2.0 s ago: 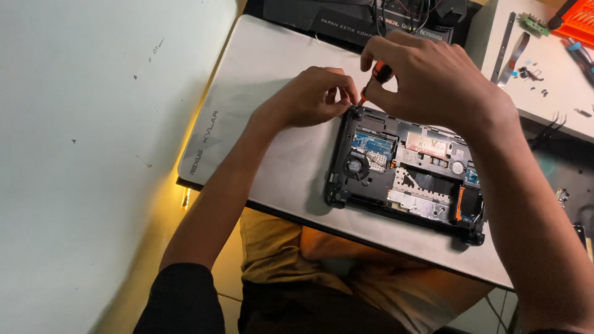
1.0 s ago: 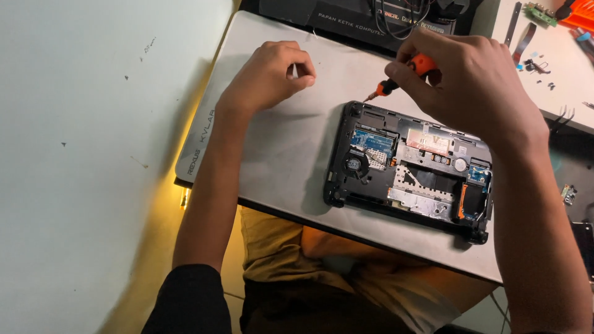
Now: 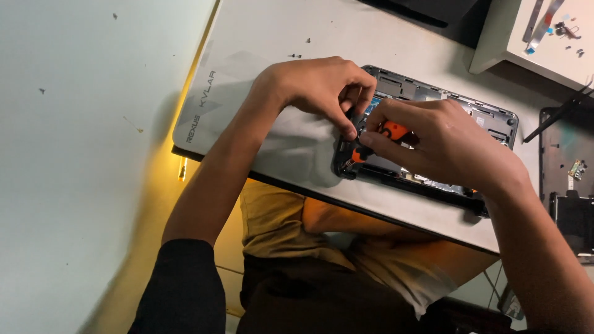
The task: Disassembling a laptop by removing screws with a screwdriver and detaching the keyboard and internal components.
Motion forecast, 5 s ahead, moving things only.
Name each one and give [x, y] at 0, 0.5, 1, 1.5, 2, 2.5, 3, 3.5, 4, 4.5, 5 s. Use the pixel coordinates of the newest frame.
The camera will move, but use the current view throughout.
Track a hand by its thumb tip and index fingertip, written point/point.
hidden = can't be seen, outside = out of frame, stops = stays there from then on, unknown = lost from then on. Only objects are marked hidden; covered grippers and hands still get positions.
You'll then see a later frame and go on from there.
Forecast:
orange and black screwdriver: [381, 139] [368, 164] [368, 167] [359, 153] [437, 88] [486, 116] [567, 67] [545, 118] [537, 107] [511, 102] [507, 104]
black laptop with open underside: [427, 144] [420, 144] [422, 149] [423, 154] [430, 152] [427, 149] [393, 135] [393, 135] [396, 135] [391, 133] [396, 135]
left hand: [350, 142]/[354, 115] [353, 139]/[354, 112] [353, 139]/[356, 113] [356, 145]/[362, 120] [363, 114]/[390, 92] [364, 90]/[387, 91] [446, 150]/[471, 100] [445, 147]/[486, 111] [452, 149]/[483, 112] [450, 149]/[479, 108] [446, 149]/[477, 109]
right hand: [365, 143]/[374, 140] [352, 162]/[363, 160] [354, 165]/[363, 158] [343, 156]/[352, 140] [439, 91]/[437, 80] [499, 111]/[491, 99] [579, 60]/[574, 66] [545, 110]/[554, 116] [522, 109]/[531, 102] [525, 82]/[559, 102] [513, 80]/[549, 104]

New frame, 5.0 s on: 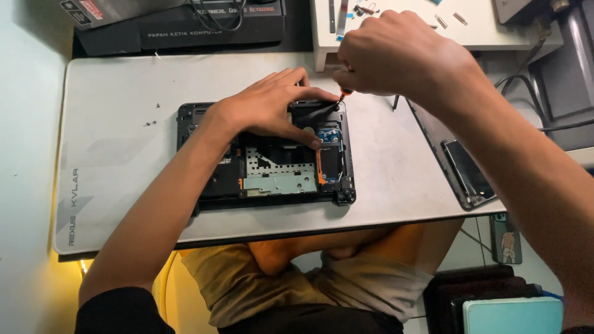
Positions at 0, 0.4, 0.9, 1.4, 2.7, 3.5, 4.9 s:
orange and black screwdriver: [347, 89] [339, 75] [353, 73] [358, 65] stops
left hand: [317, 148]/[334, 102] [319, 148]/[328, 104] [318, 146]/[335, 101] [331, 143]/[332, 99] stops
right hand: [340, 68]/[378, 75] [309, 92]/[352, 80] [338, 58]/[363, 55] [330, 66]/[362, 54] [342, 75]/[349, 56] [325, 67]/[361, 51] [328, 63]/[366, 49]

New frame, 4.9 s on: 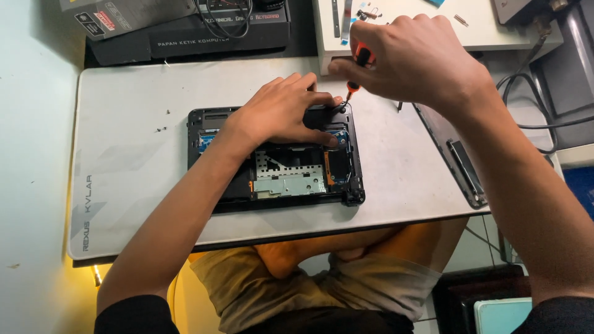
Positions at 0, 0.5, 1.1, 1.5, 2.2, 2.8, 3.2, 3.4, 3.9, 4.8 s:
orange and black screwdriver: [358, 69] [362, 66] [373, 49] [372, 84] [363, 153] [322, 290] [395, 126] [375, 66] [388, 61] [384, 69]
black laptop with open underside: [275, 157] [275, 157] [281, 159] [281, 159] [298, 171] [285, 176] [281, 171] [280, 169] [280, 177] [284, 167]
left hand: [337, 146]/[335, 102] [336, 145]/[335, 102] [305, 91]/[302, 92] [167, 121]/[165, 121] [245, 207]/[235, 188] [291, 176]/[260, 121] [331, 205]/[263, 117] [338, 206]/[274, 122] [279, 244]/[317, 148] [353, 145]/[351, 100]
right hand: [332, 67]/[369, 53] [350, 64]/[367, 57] [365, 38]/[379, 33] [359, 66]/[354, 73] [345, 162]/[369, 146] [324, 294]/[300, 272] [388, 118]/[381, 115] [376, 30]/[370, 50] [397, 31]/[394, 43] [379, 53]/[387, 58]

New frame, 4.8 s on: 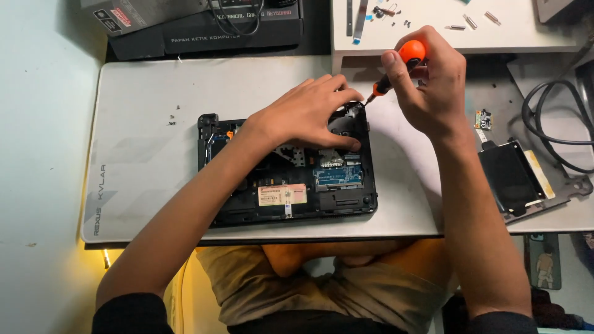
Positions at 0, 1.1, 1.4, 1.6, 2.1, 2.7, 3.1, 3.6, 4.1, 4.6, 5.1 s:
orange and black screwdriver: [395, 71] [385, 69] [374, 78] [371, 83] [370, 81] [377, 74] stops
right hand: [389, 53]/[400, 58] [365, 71]/[400, 70] [358, 90]/[382, 80] [366, 68]/[400, 84] [363, 83]/[365, 80] [347, 65]/[384, 58] [370, 60]/[389, 55] [345, 78]/[389, 54] [366, 81]/[379, 54] [370, 79]/[374, 60] [371, 58]/[379, 58]

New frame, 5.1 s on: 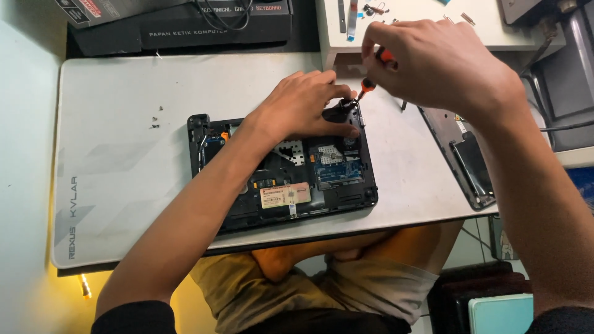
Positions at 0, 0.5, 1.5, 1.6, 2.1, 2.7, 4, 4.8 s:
orange and black screwdriver: [375, 71] [378, 70] [376, 67] [379, 69] [377, 68] [387, 53] [197, 81] [186, 84]
left hand: [359, 136]/[350, 98] [360, 137]/[349, 98] [357, 136]/[351, 96] [360, 137]/[352, 95] [358, 136]/[350, 97] [358, 86]/[352, 82] [172, 111]/[175, 113] [192, 128]/[194, 120]
right hand: [370, 56]/[374, 56] [358, 52]/[395, 56] [375, 82]/[374, 55] [350, 77]/[384, 56] [367, 77]/[366, 57] [379, 56]/[389, 42] [184, 88]/[190, 71] [176, 95]/[185, 75]

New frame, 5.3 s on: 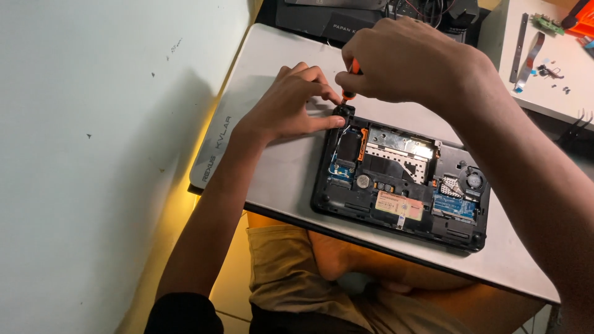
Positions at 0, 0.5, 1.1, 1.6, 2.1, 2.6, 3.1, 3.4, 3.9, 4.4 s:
left hand: [340, 126]/[339, 108] [341, 138]/[336, 107] [331, 99]/[336, 103] [332, 98]/[337, 101] [336, 108]/[340, 100] [344, 139]/[339, 102] [344, 138]/[341, 102] [343, 138]/[340, 100] [346, 132]/[341, 104] [348, 132]/[342, 103]
right hand: [349, 78]/[371, 88] [349, 83]/[350, 92] [336, 55]/[365, 70] [336, 81]/[348, 61] [352, 61]/[361, 64] [338, 48]/[368, 57] [342, 76]/[355, 57] [347, 76]/[356, 55] [351, 61]/[358, 63] [340, 65]/[367, 56]

